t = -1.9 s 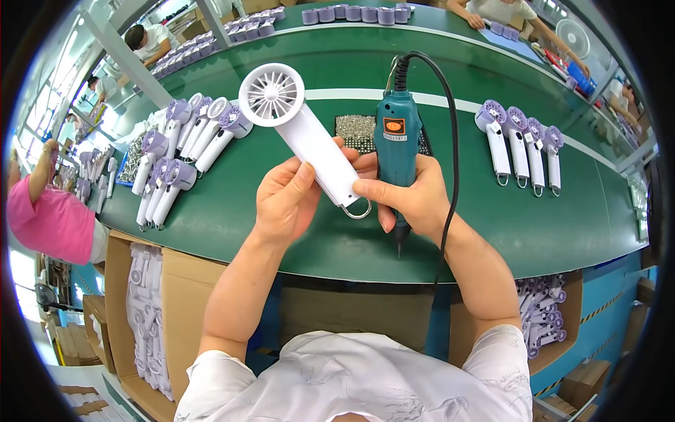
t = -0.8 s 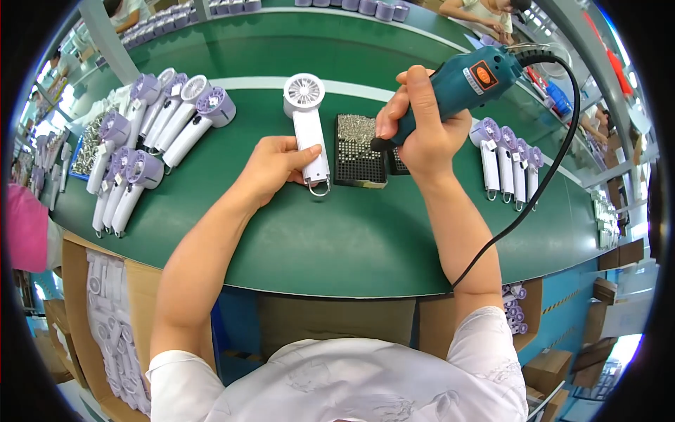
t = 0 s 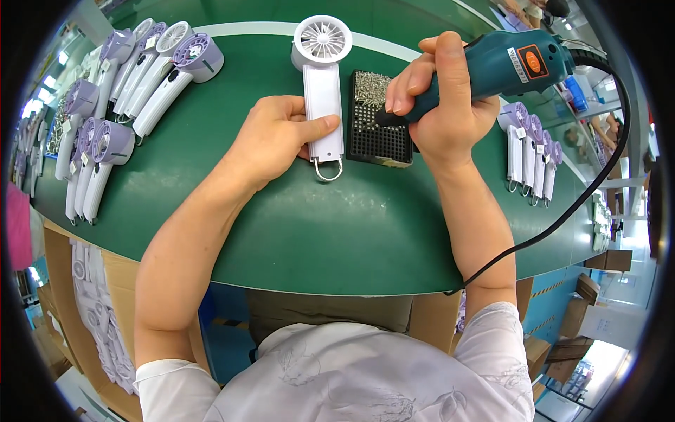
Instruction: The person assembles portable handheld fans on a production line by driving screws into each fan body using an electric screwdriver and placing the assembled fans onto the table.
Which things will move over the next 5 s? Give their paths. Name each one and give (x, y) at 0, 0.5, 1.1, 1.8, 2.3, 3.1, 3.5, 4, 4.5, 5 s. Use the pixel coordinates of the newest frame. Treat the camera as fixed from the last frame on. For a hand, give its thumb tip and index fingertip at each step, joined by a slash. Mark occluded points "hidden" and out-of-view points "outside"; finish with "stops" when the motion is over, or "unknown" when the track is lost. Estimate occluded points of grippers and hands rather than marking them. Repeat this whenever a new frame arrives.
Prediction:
white and purple handheld fan: (323, 88) (325, 87) (320, 88) (321, 86) (322, 86) (326, 83) (318, 90) (295, 202) (346, 230) (341, 229)
teal electric screwdriver: (480, 74) (473, 71) (476, 78) (499, 140) (486, 156) (473, 121) (520, 176) (421, 140) (396, 151) (405, 153)
left hand: (335, 118)/(332, 122) (337, 117)/(331, 125) (335, 116)/(330, 123) (336, 115)/(332, 124) (338, 116)/(330, 127) (341, 111)/(332, 122) (330, 121)/(315, 123) (271, 242)/(261, 213) (312, 236)/(304, 193) (318, 204)/(339, 137)
right hand: (446, 42)/(420, 40) (417, 44)/(406, 49) (431, 43)/(424, 49) (450, 94)/(426, 93) (414, 117)/(401, 125) (389, 106)/(396, 106) (480, 144)/(458, 131) (387, 159)/(384, 156) (369, 168)/(373, 178) (374, 175)/(378, 187)

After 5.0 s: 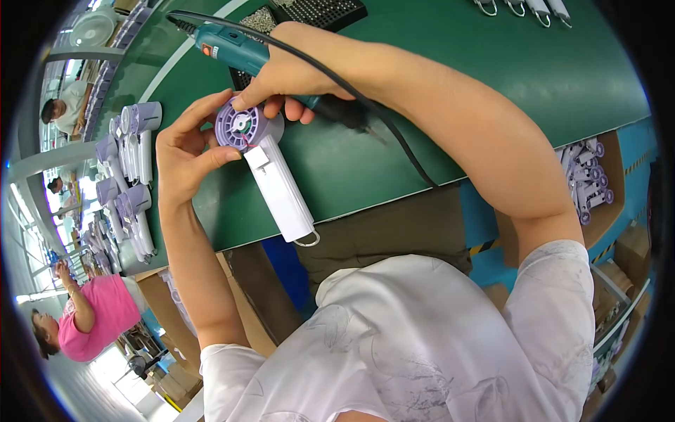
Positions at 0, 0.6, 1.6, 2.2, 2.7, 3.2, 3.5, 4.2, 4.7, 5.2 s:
white and purple handheld fan: (267, 166) (270, 164) (289, 151) (285, 154) (286, 153) (291, 153) (287, 154) (287, 155) (292, 153) (293, 160)
teal electric screwdriver: (266, 65) (270, 64) outside outside outside outside (105, 41) (138, 27) (127, 52) (147, 74)
left hand: (241, 155)/(228, 95) (246, 153)/(233, 96) (269, 151)/(258, 97) (270, 153)/(256, 98) (271, 153)/(258, 96) (273, 152)/(262, 95) (273, 151)/(260, 95) (272, 151)/(259, 96) (275, 150)/(263, 99) (273, 140)/(253, 108)
right hand: (237, 109)/(273, 109) (257, 114)/(283, 94) outside outside outside outside unknown

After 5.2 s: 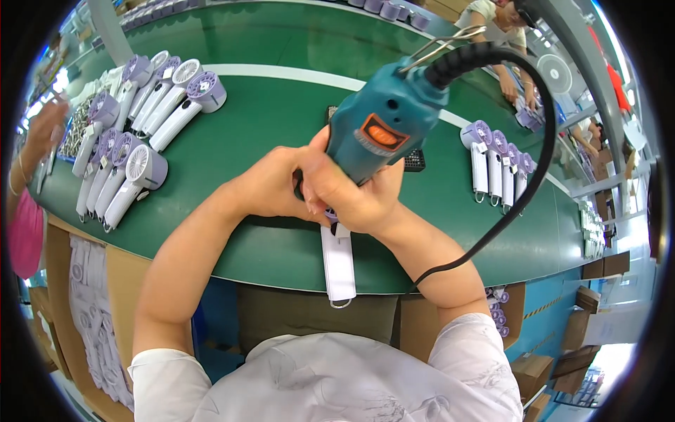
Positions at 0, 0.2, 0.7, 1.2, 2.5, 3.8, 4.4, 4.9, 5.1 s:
white and purple handheld fan: (335, 238) (336, 235) (334, 232) (336, 233) (352, 234) stops
teal electric screwdriver: (374, 132) (413, 138) (492, 125) hidden (499, 150) (413, 114) (490, 125) (448, 109) (446, 109)
left hand: (326, 216)/(328, 184) (327, 216)/(334, 177) (320, 227)/(331, 177) (320, 228)/(331, 177) (336, 229)/(346, 181) (340, 228)/(340, 181) (343, 230)/(350, 182) stops
right hand: (305, 157)/(315, 159) (335, 165)/(331, 151) (478, 101)/(467, 104) unknown

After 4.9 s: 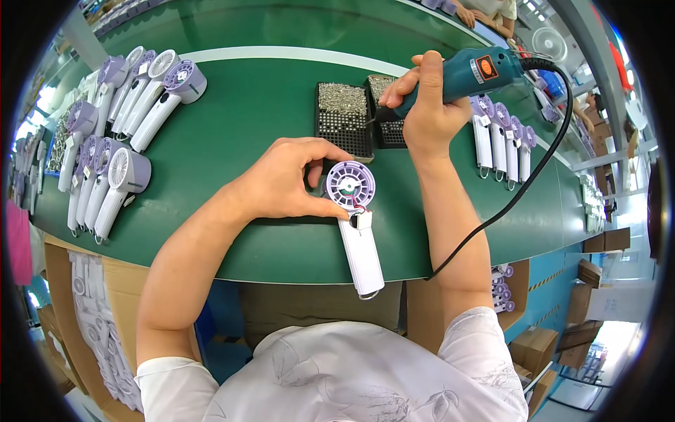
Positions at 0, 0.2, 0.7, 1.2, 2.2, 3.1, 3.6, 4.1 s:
teal electric screwdriver: (454, 81) (451, 82) (446, 81) (449, 80) (485, 95) (486, 116) (450, 117) (439, 123)
right hand: (428, 55)/(414, 63) (429, 54)/(415, 60) (421, 56)/(410, 62) (425, 55)/(412, 63) (479, 61)/(449, 63) (498, 90)/(435, 79) (393, 121)/(381, 118) (378, 140)/(384, 141)

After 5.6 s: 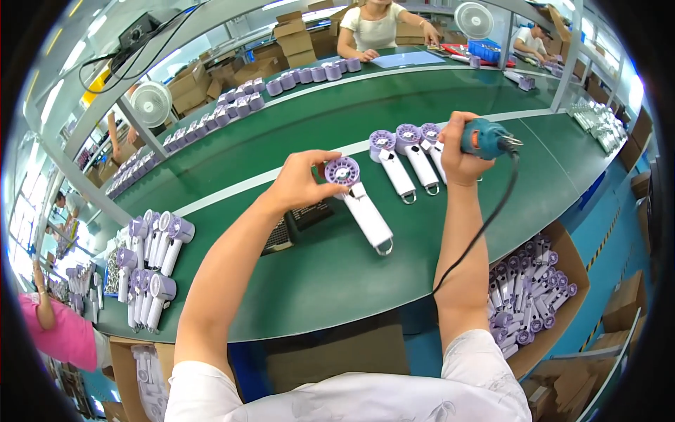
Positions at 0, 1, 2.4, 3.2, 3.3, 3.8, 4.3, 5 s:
white and purple handheld fan: (358, 200) (359, 177) stops
teal electric screwdriver: (477, 138) (351, 238) (327, 282) (321, 287) (320, 289) (322, 293) (319, 291) (289, 153)
white and purple handheld fan: (158, 301) (158, 301) (187, 298) (223, 282) (222, 281) (228, 275) (219, 257) (230, 221)
left hand: (343, 191)/(338, 158) (326, 218)/(320, 195) (196, 309)/(182, 308) (229, 288)/(220, 295) (230, 286)/(221, 296) (233, 284)/(244, 285) (236, 274)/(240, 268) (238, 231)/(246, 233)
right hand: (447, 115)/(451, 116) (334, 219)/(332, 196) (305, 268)/(303, 253) (301, 274)/(295, 258) (301, 276)/(296, 261) (301, 281)/(299, 265) (300, 277)/(296, 262) (274, 133)/(266, 150)

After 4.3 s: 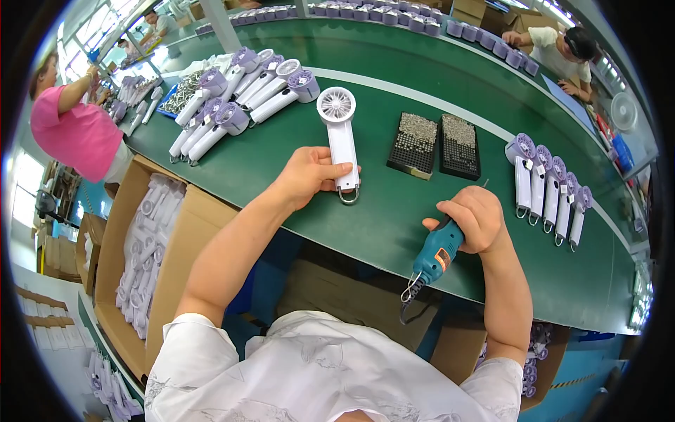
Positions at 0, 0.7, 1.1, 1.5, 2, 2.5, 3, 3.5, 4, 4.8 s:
teal electric screwdriver: (442, 245) (531, 118) (488, 106) (483, 109) (474, 103) (487, 105) (447, 118) (437, 119) (423, 132) (483, 184)
white and purple handheld fan: (340, 138) (367, 100) (365, 104) (369, 106) (369, 106) (364, 109) (365, 113) (364, 113) (363, 116) (330, 116)
left hand: (351, 166)/(353, 163) (376, 127)/(378, 133) (378, 139)/(378, 145) (379, 139)/(377, 146) (379, 141)/(378, 148) (383, 143)/(381, 150) (385, 148)/(383, 154) (386, 147)/(383, 154) (388, 148)/(384, 155) (370, 154)/(361, 154)
right hand: (428, 218)/(445, 204) (528, 90)/(505, 92) (473, 85)/(464, 91) (467, 89)/(455, 92) (443, 92)/(440, 101) (492, 84)/(461, 80) (458, 105)/(420, 101) (416, 109)/(408, 114) (379, 131)/(385, 130) (531, 204)/(469, 151)

